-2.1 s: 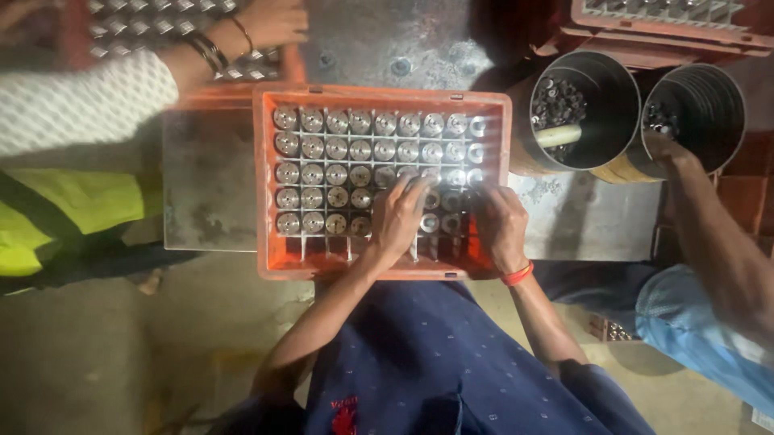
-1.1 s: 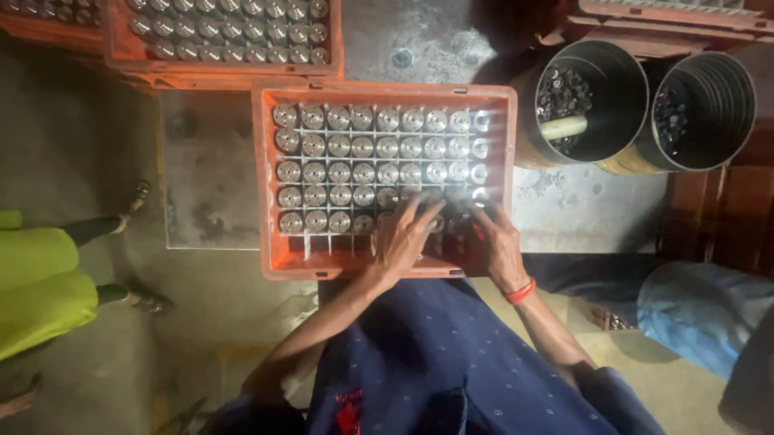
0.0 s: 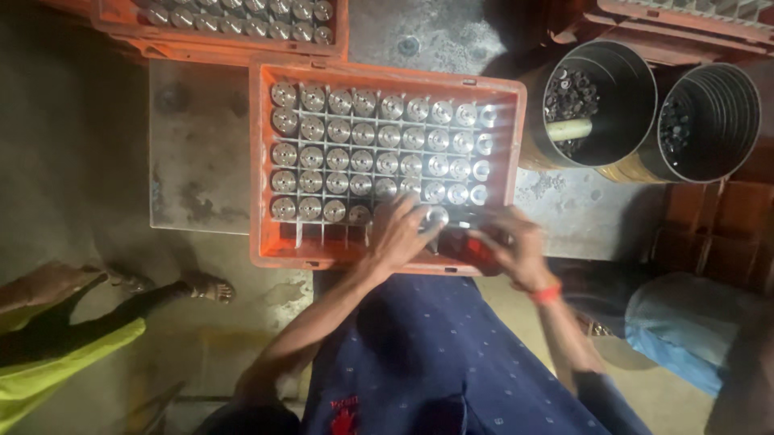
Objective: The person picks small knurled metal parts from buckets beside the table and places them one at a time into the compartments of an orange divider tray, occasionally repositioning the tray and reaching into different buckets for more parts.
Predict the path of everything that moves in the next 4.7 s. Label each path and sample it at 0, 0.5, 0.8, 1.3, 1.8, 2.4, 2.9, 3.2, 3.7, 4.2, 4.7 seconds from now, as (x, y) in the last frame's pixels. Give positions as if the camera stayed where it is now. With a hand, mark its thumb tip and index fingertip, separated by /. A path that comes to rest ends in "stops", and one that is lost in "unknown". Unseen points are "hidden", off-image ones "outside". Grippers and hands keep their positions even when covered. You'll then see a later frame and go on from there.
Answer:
shiny metal cylinder: (466, 222) (458, 229) (455, 224) (448, 217) stops
left hand: (444, 225)/(433, 209) (426, 242)/(429, 212) (440, 223)/(448, 209) (474, 173)/(469, 153) (488, 164)/(478, 153) (475, 183)/(486, 162) (473, 124)/(473, 111) (473, 114)/(471, 101) (501, 106)/(498, 87) (473, 110)/(480, 93) (380, 122)/(382, 111)
right hand: (480, 238)/(478, 220) (457, 250)/(465, 224) (480, 235)/(482, 213) (475, 202)/(484, 181) (491, 212)/(504, 192) (473, 229)/(476, 198) (465, 229)/(453, 192) (474, 170)/(487, 147) (483, 144)/(499, 125) (467, 169)/(495, 145) (543, 172)/(576, 136)

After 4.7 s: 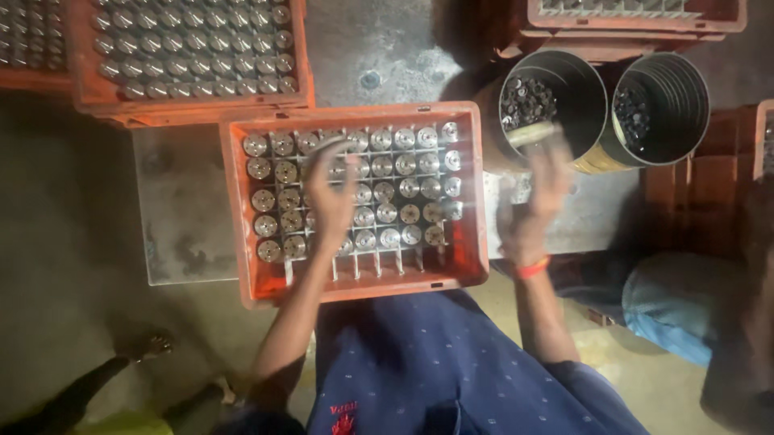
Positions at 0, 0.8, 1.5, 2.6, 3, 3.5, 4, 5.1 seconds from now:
handful of small dark metal parts: hidden (526, 99) (523, 99) (356, 256) (284, 265) (261, 281) (296, 258) (264, 257)
left hand: (354, 156)/(354, 146) (247, 222)/(217, 216) (234, 228)/(222, 230) (334, 251)/(350, 236) (276, 242)/(293, 231) (232, 267)/(249, 259) (273, 244)/(287, 236) (251, 234)/(262, 225)
right hand: (510, 179)/(532, 144) (499, 100)/(543, 61) (508, 88)/(506, 78) (350, 230)/(352, 227) (282, 258)/(283, 255) (299, 260)/(287, 250) (299, 253)/(312, 268) (304, 223)/(306, 218)

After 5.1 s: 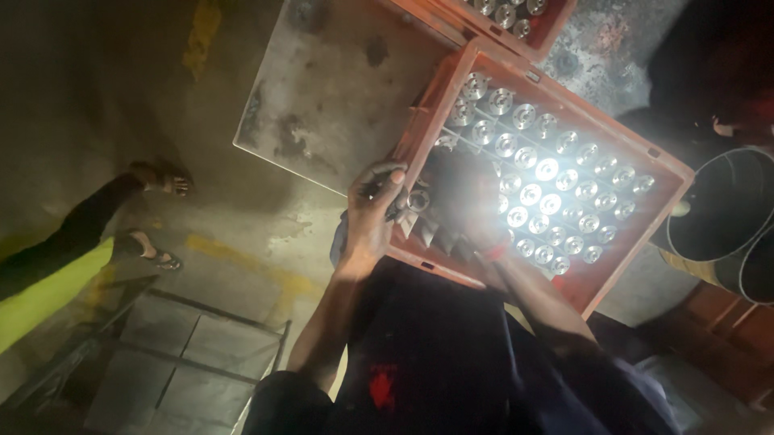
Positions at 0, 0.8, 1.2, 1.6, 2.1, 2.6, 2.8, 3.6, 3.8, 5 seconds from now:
handful of small dark metal parts: (389, 197) (403, 196) (424, 192) (420, 202) (422, 187) (403, 193) (405, 194) (397, 207) (403, 210) (431, 214)
left hand: (396, 170)/(404, 163) (392, 160)/(417, 145) (427, 175)/(433, 156) (414, 172)/(430, 176) (427, 176)/(429, 163) (393, 159)/(403, 179) (398, 164)/(412, 166) (385, 178)/(403, 181) (404, 184)/(420, 168) (442, 199)/(451, 180)
right hand: (432, 178)/(434, 173) (445, 149)/(445, 140) (462, 159)/(463, 148) (466, 105)/(467, 93) (441, 188)/(436, 176) (473, 70)/(476, 62) (486, 80)/(491, 69) (440, 219)/(434, 207) (443, 203)/(439, 186) (438, 230)/(438, 210)

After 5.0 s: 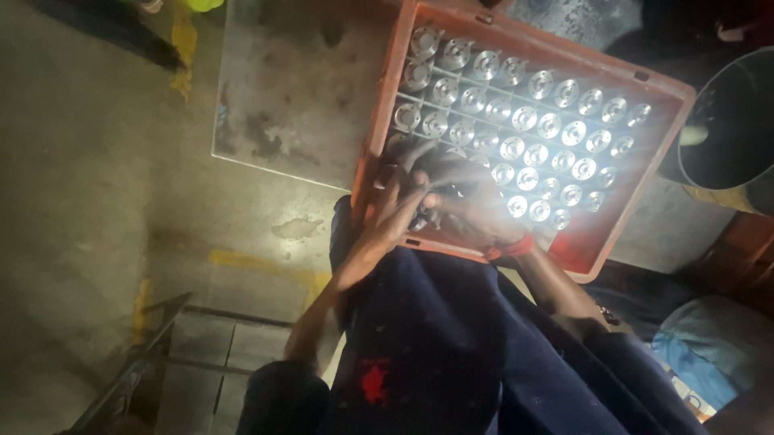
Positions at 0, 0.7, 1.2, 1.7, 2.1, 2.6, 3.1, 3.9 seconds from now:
handful of small dark metal parts: (414, 191) (391, 185) (384, 177) (399, 174) (415, 167) (390, 167) (433, 183) (434, 195)
left hand: (421, 173)/(431, 150) (387, 148)/(406, 151) (376, 155)/(387, 150) (393, 153)/(405, 144) (422, 147)/(433, 124) (382, 139)/(397, 137) (438, 172)/(444, 143) (454, 186)/(451, 155)
right hand: (427, 206)/(424, 185) (449, 128)/(448, 116) (462, 117)/(467, 109) (432, 76)/(436, 66) (435, 141)/(426, 130) (445, 38)/(450, 25) (440, 184)/(440, 166) (453, 199)/(447, 178)

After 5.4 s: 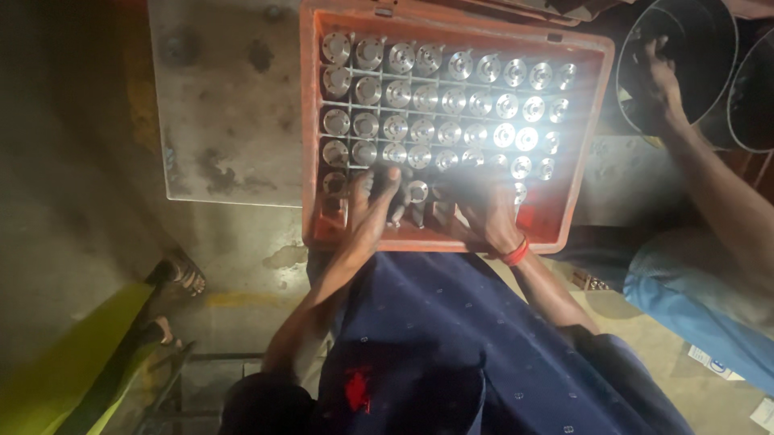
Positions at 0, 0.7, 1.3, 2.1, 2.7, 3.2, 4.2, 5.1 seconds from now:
handful of small dark metal parts: (382, 191) (387, 194) (340, 177) (285, 139) (285, 149) (297, 174) (354, 181) (356, 176)
handful of small dark metal parts: hidden hidden hidden (631, 63) (635, 66) (521, 166) hidden hidden
left hand: (397, 167)/(405, 177) (399, 181)/(397, 171) (357, 169)/(359, 162) (288, 141)/(276, 119) (280, 139)/(286, 121) (321, 175)/(316, 151) (338, 161)/(355, 159) (355, 155)/(367, 154)
right hand: (450, 194)/(441, 184) (487, 199)/(491, 190) (567, 126)/(577, 116) (595, 68)/(598, 75) (641, 37)/(632, 49) (524, 152)/(515, 142) (432, 162)/(429, 153) (426, 138)/(427, 122)

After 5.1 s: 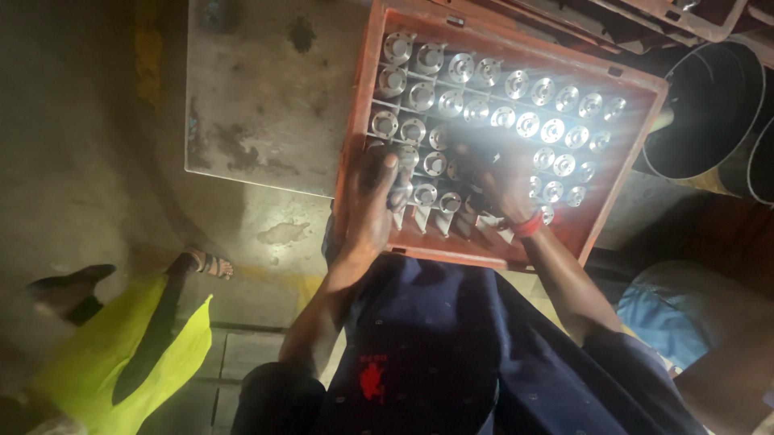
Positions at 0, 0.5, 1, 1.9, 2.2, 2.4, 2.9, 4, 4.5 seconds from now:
handful of small dark metal parts: (392, 179) (410, 167) (409, 186) (413, 183) (414, 168) (424, 177) (402, 177) (430, 183) (414, 177)
left hand: (395, 158)/(405, 158) (421, 158)/(410, 131) (406, 154)/(415, 162) (408, 151)/(416, 161) (425, 160)/(427, 140) (434, 165)/(432, 144) (417, 156)/(426, 158) (442, 170)/(441, 148) (427, 156)/(430, 147)
right hand: (460, 146)/(463, 131) (434, 163)/(430, 144) (455, 101)/(454, 86) (464, 54)/(468, 46) (454, 140)/(453, 124) (459, 175)/(461, 164) (460, 167)/(465, 161) (456, 178)/(453, 164) (479, 110)/(481, 103)

